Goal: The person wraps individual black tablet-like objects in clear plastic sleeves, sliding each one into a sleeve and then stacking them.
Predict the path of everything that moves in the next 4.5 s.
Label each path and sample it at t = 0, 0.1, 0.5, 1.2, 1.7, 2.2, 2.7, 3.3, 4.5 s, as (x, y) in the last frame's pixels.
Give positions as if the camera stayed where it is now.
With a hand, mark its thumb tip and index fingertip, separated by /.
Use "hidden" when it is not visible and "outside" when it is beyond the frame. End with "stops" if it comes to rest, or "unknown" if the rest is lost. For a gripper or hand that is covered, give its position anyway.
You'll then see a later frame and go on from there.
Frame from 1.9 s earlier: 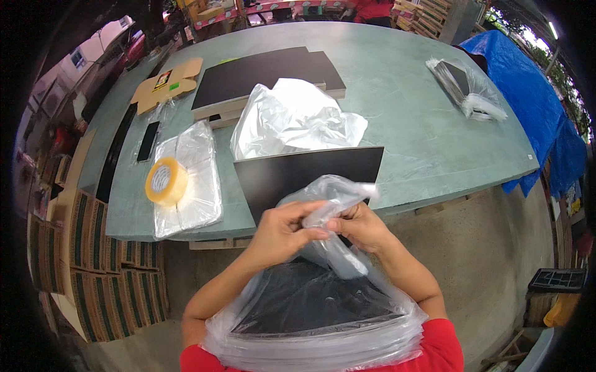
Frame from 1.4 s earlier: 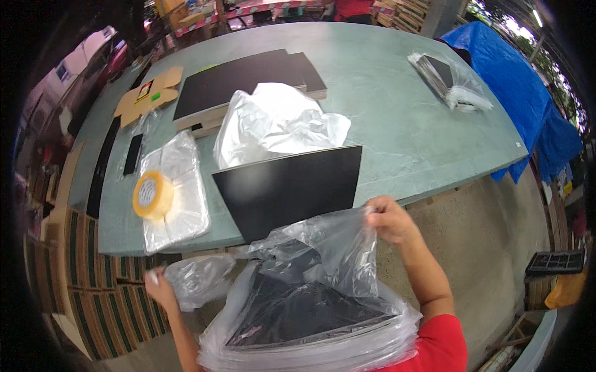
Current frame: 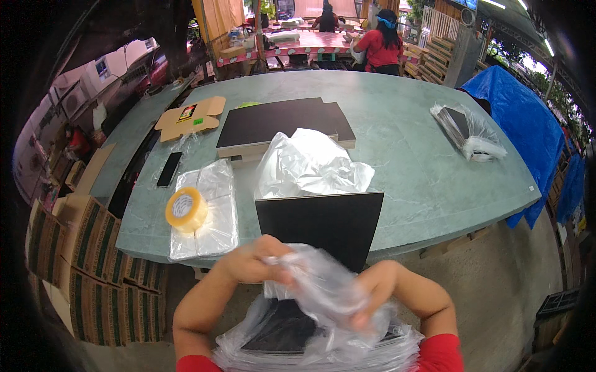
black board with white back: (321, 228) (321, 228) (321, 228) (316, 245) (328, 311) (325, 309) (320, 323) stops
clear plastic sleeve: (321, 288) (333, 281) (313, 259) (319, 244) (329, 314) (325, 313) (320, 323) stops
clear plastic sleeve: hidden hidden hidden hidden hidden (250, 282) (321, 248) (310, 264) (324, 267)
left hand: (292, 289)/(301, 296) (302, 321)/(305, 321) (262, 299)/(257, 295) (244, 240)/(259, 214) (266, 295)/(271, 293) (277, 314)/(285, 309) (331, 246)/(333, 223) (302, 255)/(307, 219) (321, 271)/(315, 272)
right hand: (352, 312)/(341, 317) (348, 298)/(346, 288) (376, 241)/(371, 231) (399, 238)/(388, 212) (367, 290)/(363, 289) (394, 308)/(368, 313) (313, 267)/(307, 261) (333, 271)/(328, 263) (338, 263)/(335, 262)

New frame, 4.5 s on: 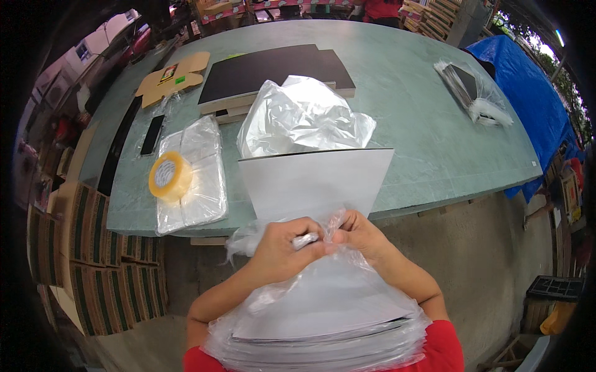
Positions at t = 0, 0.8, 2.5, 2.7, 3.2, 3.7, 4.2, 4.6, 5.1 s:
black board with white back: (317, 186) (317, 186) (317, 186) (317, 186) (305, 201) (293, 228) (300, 252) (307, 275) (318, 308)
clear plastic sleeve: (321, 237) (323, 235) (309, 211) (320, 176) (291, 193) (283, 224) (287, 272) (295, 283) (318, 310)
clear plastic sleeve: hidden hidden hidden hidden hidden hidden hidden (246, 247) (308, 240)
left hand: (318, 243)/(311, 243) (296, 230)/(287, 227) (202, 208)/(201, 188) (220, 197)/(227, 162) (239, 190)/(250, 155) (243, 224)/(250, 197) (276, 248)/(271, 242) (338, 294)/(344, 282) (318, 213)/(324, 192)
right hand: (337, 233)/(333, 231) (359, 219)/(352, 225) (368, 209)/(360, 189) (400, 181)/(394, 140) (408, 191)/(388, 155) (419, 205)/(418, 180) (342, 263)/(333, 258) (351, 281)/(340, 276) (323, 232)/(319, 222)

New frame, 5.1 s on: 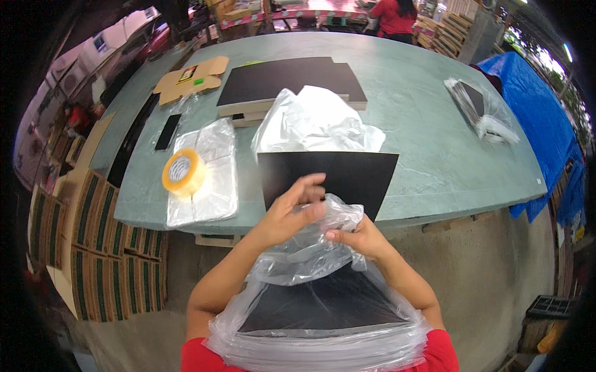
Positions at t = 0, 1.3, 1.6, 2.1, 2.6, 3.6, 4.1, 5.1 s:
black board with white back: (331, 184) (331, 184) (331, 184) (331, 184) (331, 184) (331, 184) (318, 209) (324, 279)
clear plastic sleeve: (312, 242) (337, 243) (334, 240) (314, 227) (325, 250) (319, 233) (310, 191) (324, 280)
clear plastic sleeve: hidden (206, 250) (251, 231) (236, 231) (232, 222) (226, 208) (242, 227) (252, 244)
left hand: (324, 215)/(330, 196) (178, 236)/(178, 236) (331, 247)/(327, 243) (336, 270)/(335, 251) (310, 233)/(316, 245) (262, 251)/(253, 248) (233, 187)/(235, 157) (272, 256)/(273, 256)
right hand: (327, 235)/(323, 226) (394, 233)/(386, 231) (338, 229)/(334, 231) (358, 233)/(358, 213) (356, 266)/(334, 264) (382, 254)/(384, 250) (404, 188)/(390, 153) (356, 256)/(356, 254)

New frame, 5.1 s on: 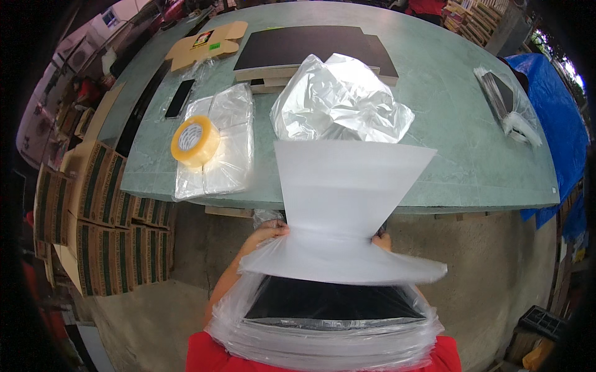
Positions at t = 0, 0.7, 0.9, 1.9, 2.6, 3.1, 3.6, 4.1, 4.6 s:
black board with white back: (337, 259) (328, 286) (336, 276) stops
clear plastic sleeve: (337, 260) (328, 288) (337, 277) stops
clear plastic sleeve: (265, 219) (227, 220) (340, 205) (339, 215) (352, 205) (329, 247) (377, 218) (356, 207) (316, 184)
left hand: (286, 232)/(287, 232) (316, 243)/(316, 235) (343, 179)/(351, 165) (362, 233)/(356, 228) (333, 205)/(325, 204) (315, 251)/(322, 235) (302, 281)/(305, 275) (264, 218)/(266, 211) (217, 160)/(213, 154)
right hand: (370, 237)/(371, 234) (342, 258)/(338, 246) (331, 221)/(326, 212) (365, 222)/(365, 230) (356, 186)/(348, 179) (348, 292)/(347, 281) (395, 213)/(396, 197) (389, 256)/(428, 248) (425, 198)/(418, 172)

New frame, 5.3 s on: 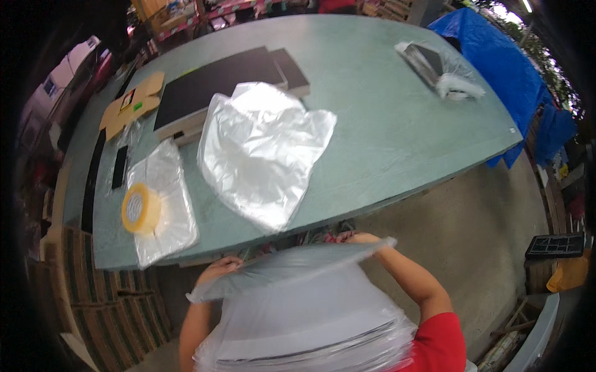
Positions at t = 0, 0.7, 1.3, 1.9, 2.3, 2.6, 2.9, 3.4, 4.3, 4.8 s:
stack of plastic-wrapped black boards: (305, 330) (312, 324) (281, 212) (393, 93) (381, 95) (395, 161) (417, 184) (438, 170) (461, 52) (451, 62)
black board with white back: (293, 268) (310, 307) hidden hidden hidden hidden hidden hidden hidden hidden
clear plastic sleeve: (293, 270) (309, 309) hidden hidden hidden hidden hidden hidden hidden hidden
left hand: (230, 268)/(236, 263) (259, 277)/(265, 272) (249, 252)/(214, 225) (333, 99)/(299, 77) (335, 135)/(314, 121) (362, 161)/(356, 157) (379, 189)/(375, 185) (417, 195)/(412, 188) (417, 133)/(415, 122) (419, 131)/(417, 121)
right hand: (339, 242)/(332, 241) (323, 264)/(319, 261) (338, 221)/(355, 188) (455, 102)/(464, 84) (400, 167)/(420, 146) (426, 187)/(419, 198) (459, 236)/(433, 221) (434, 246)/(426, 236) (471, 81)/(468, 82) (466, 94)/(462, 96)

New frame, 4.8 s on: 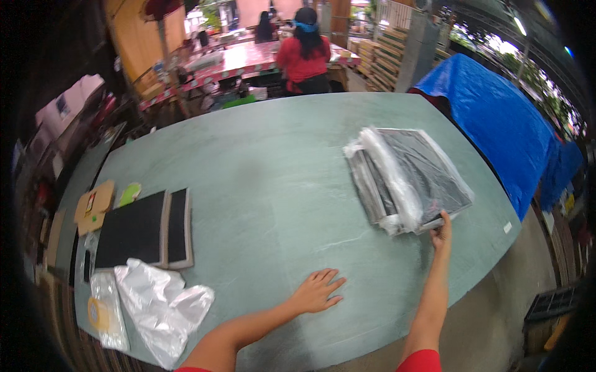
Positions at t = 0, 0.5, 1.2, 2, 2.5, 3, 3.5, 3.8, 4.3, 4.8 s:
stack of unwrapped black boards: (133, 231) (133, 231) (133, 231) (116, 235) (139, 284) (171, 342) (188, 358) outside outside (196, 362)
crumpled pile of plastic sleeves: (163, 307) (163, 307) (163, 307) (163, 307) (163, 307) (163, 307) (163, 307) (163, 307) (156, 311) (130, 315)
left hand: (338, 296)/(341, 280) outside (95, 367)/(85, 359) (82, 239)/(91, 236) (130, 349)/(122, 322) outside/(130, 343) outside/(162, 361) outside (156, 314)/(152, 303) (113, 324)/(124, 312)
right hand: (441, 212)/(437, 211) (429, 288)/(441, 284) (283, 342)/(289, 332) (269, 349)/(277, 342) (186, 296)/(177, 282) outside/(191, 358) outside/(203, 361) outside/(240, 371) outside outside/(221, 369)

